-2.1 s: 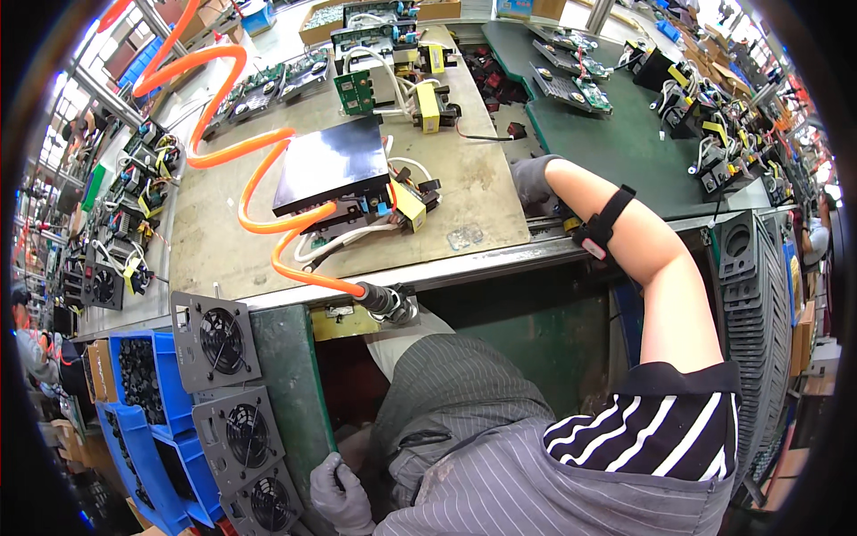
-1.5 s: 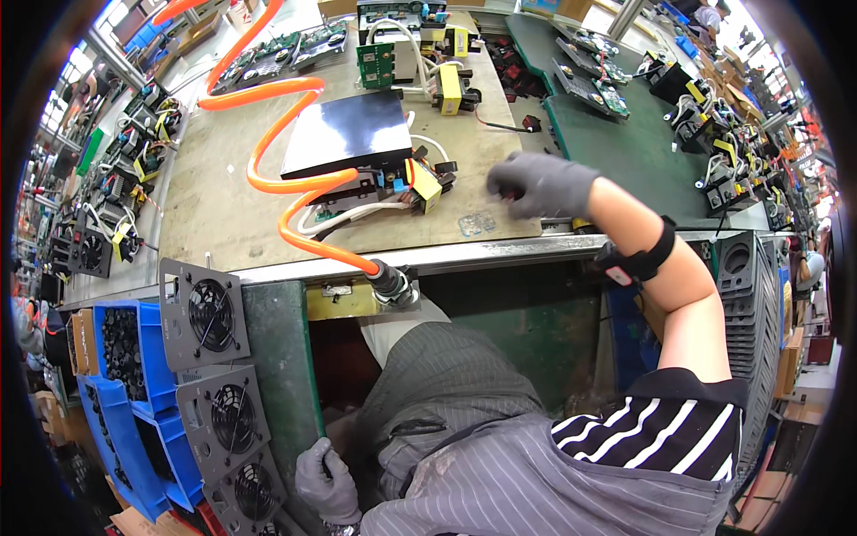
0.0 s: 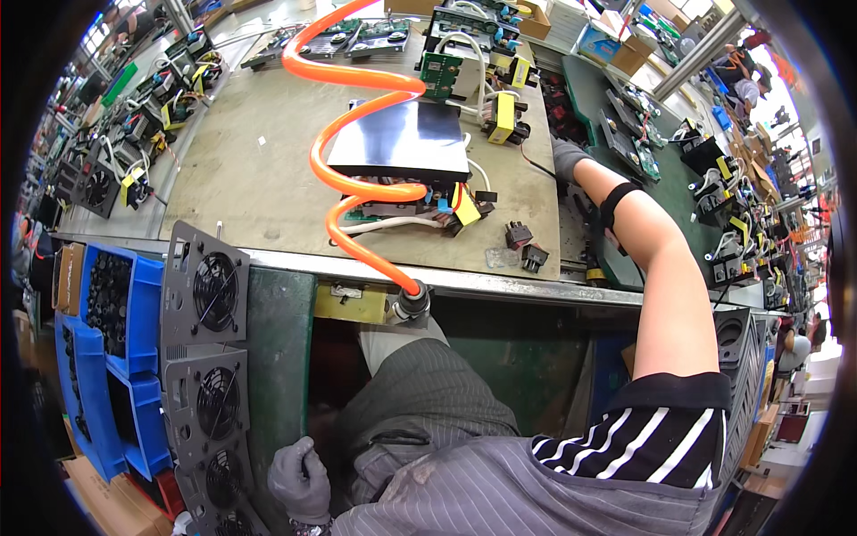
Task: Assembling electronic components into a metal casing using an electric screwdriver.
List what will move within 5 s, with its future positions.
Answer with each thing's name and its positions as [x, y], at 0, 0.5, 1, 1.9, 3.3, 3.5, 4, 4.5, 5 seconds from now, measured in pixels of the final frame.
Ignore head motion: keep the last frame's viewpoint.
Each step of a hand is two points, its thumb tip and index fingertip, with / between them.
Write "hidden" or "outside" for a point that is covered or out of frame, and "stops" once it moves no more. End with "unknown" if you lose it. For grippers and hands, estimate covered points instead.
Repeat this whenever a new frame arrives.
grey metal fan panel: [208, 399] [208, 399] [208, 399] [208, 399] [208, 399] [208, 399] [208, 399] [223, 416] [216, 401]
red rocker switch: hidden [580, 128] [306, 432] [215, 250] [184, 265] stops
red rocker switch: hidden hidden hidden hidden [114, 372] [136, 415] [212, 387] [192, 373] [175, 359]
left hand: [310, 453]/[309, 445] [312, 451]/[311, 442] [251, 422]/[291, 394] [200, 281]/[168, 278] [32, 305]/[107, 266] [62, 384]/[104, 295] [168, 424]/[161, 409] [209, 390]/[181, 389] [196, 376]/[175, 385]
right hand: [533, 164]/[534, 141] [568, 157]/[564, 124] [306, 463]/[284, 446] [193, 230]/[203, 232] [169, 324]/[165, 252] [162, 418]/[117, 366] [223, 394]/[203, 358] [203, 383]/[183, 376] [193, 360]/[173, 337]

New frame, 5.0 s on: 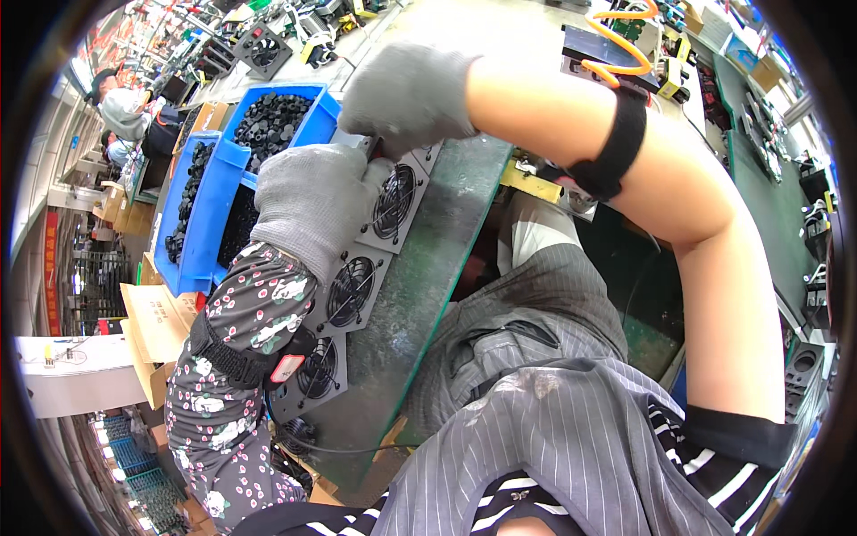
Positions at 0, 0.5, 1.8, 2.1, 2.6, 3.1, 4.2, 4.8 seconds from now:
grey metal fan panel: [348, 288] [348, 288] [341, 304] [345, 297] [354, 289] [340, 272] stops
grey metal fan panel: [319, 368] [319, 368] [319, 368] [319, 368] [319, 368] [319, 368] [315, 393] [309, 375]
red rocker switch: [677, 165] [677, 165] [342, 271] [339, 269] [333, 263] [326, 257] stops
red rocker switch: hidden hidden hidden hidden hidden [367, 213] [333, 390] [317, 382]
left hand: [389, 167]/[348, 179] [375, 173]/[340, 191] [326, 296]/[311, 285] [343, 287]/[316, 286] [351, 276]/[316, 288] [295, 319]/[254, 301] [335, 405]/[302, 393] [339, 388]/[314, 406]
right hand: [391, 153]/[376, 130] [672, 164]/[690, 143] [344, 285]/[337, 262] [359, 267]/[349, 253] [351, 257]/[345, 233] [345, 255]/[346, 237] [362, 383]/[322, 376] [337, 360]/[315, 341]

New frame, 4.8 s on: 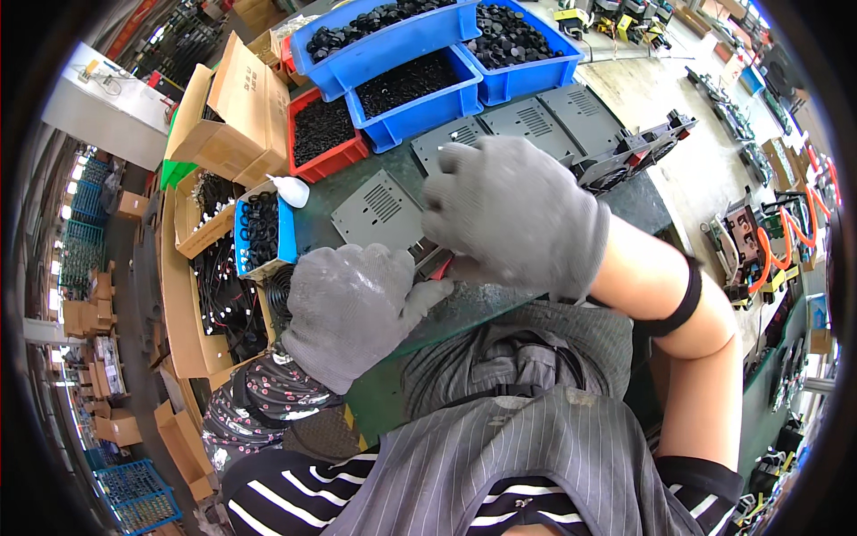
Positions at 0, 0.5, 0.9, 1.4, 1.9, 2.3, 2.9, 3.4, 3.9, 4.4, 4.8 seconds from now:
grey metal fan panel: [408, 252] [410, 274] [403, 265] [423, 261] [439, 264] stops
red rocker switch: [439, 267] [465, 258] stops
black plastic cable gland: hidden hidden hidden hidden hidden hidden hidden hidden [386, 131] [408, 124] [452, 114]
left hand: [434, 288]/[389, 286] [356, 294]/[329, 248] [419, 306]/[403, 269] [418, 314]/[424, 278] [405, 27]/[397, 14] [413, 38]/[404, 48] [377, 65]/[362, 48] [369, 63]/[367, 47] [384, 143]/[395, 121] [405, 153]/[399, 132] [566, 133]/[574, 98]
right hand: [461, 261]/[457, 228] [611, 204]/[613, 178] [644, 164]/[648, 143] [645, 169]/[653, 142] [649, 179]/[655, 156] [656, 181]/[657, 163] [658, 185]/[660, 166] [659, 183]/[661, 164] [663, 178]/[663, 158] [691, 171]/[705, 149] [481, 191]/[450, 95]

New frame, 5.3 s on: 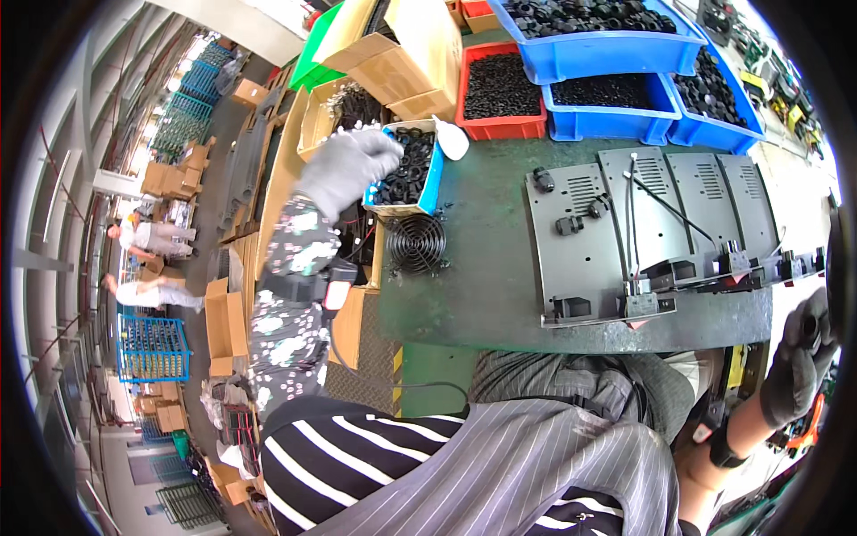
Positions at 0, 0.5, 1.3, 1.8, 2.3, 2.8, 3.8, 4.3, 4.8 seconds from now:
grey metal fan panel: [777, 257] [777, 257] [777, 257] [777, 257] [777, 257] [791, 279] [780, 286] [794, 282] [791, 287]
black plastic cable gland: [769, 305] [778, 340] [769, 353] [805, 291] [801, 287] [803, 294] [795, 295] [793, 297] [802, 297]
black plastic ring nut: hidden hidden [694, 189] [804, 242] [799, 264] [805, 274] hidden hidden hidden
left hand: [395, 162]/[395, 154] [404, 162]/[402, 160] [689, 179]/[690, 181] [802, 235]/[797, 231] [804, 263]/[795, 264] [807, 273]/[799, 272] [823, 256]/[828, 266] [820, 256]/[805, 275] [813, 278]/[801, 280]
right hand: [799, 347]/[813, 321] [774, 362]/[786, 332] [761, 363]/[778, 347] [797, 294]/[807, 296] [798, 285]/[806, 282] [801, 279]/[801, 287] [805, 284]/[793, 295] [807, 286]/[791, 298] [796, 286]/[807, 293]

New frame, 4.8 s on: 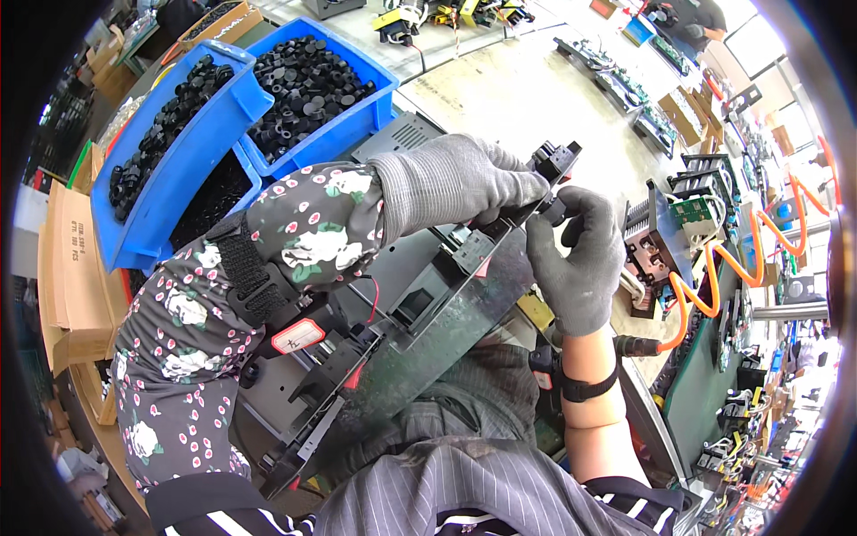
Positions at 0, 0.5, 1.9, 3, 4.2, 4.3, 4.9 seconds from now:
grey metal fan panel: [538, 198] [534, 194] [514, 193] [511, 206] stops
black plastic cable gland: [553, 212] [549, 208] [537, 206] [571, 194] [541, 210] stops
black plastic cable gland: hidden hidden hidden [306, 326] [436, 282] [454, 278] [501, 262]
left hand: [550, 187]/[538, 195] [540, 193]/[538, 189] [515, 188]/[519, 175] [338, 205]/[346, 188] [406, 270]/[428, 258] [398, 260]/[414, 250] [381, 255]/[376, 250]
right hand: [531, 212]/[560, 198] [523, 211]/[546, 191] [505, 209]/[530, 187] [566, 198]/[578, 188] [452, 287]/[472, 253] [471, 286]/[492, 252] [497, 273]/[511, 256]

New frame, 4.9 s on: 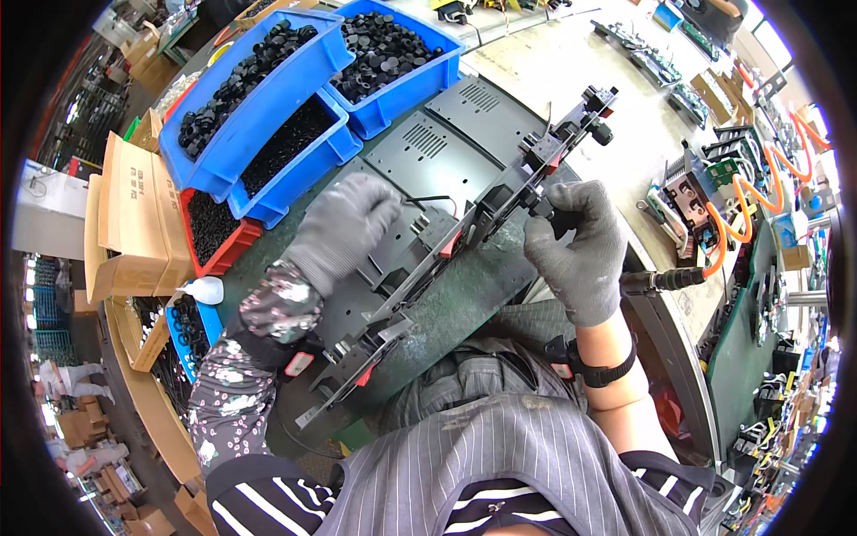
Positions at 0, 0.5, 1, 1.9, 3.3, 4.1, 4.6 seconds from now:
left hand: [398, 206]/[391, 201] [511, 194]/[511, 182] [582, 189]/[565, 161] [555, 199]/[537, 164] [540, 198]/[523, 161] [519, 220]/[505, 174] [495, 232]/[486, 181]
right hand: [535, 218]/[550, 198] [529, 225]/[548, 197] [555, 146]/[548, 150] [502, 203]/[523, 182] [540, 151]/[544, 145] [548, 157]/[543, 150] [532, 157]/[557, 123]

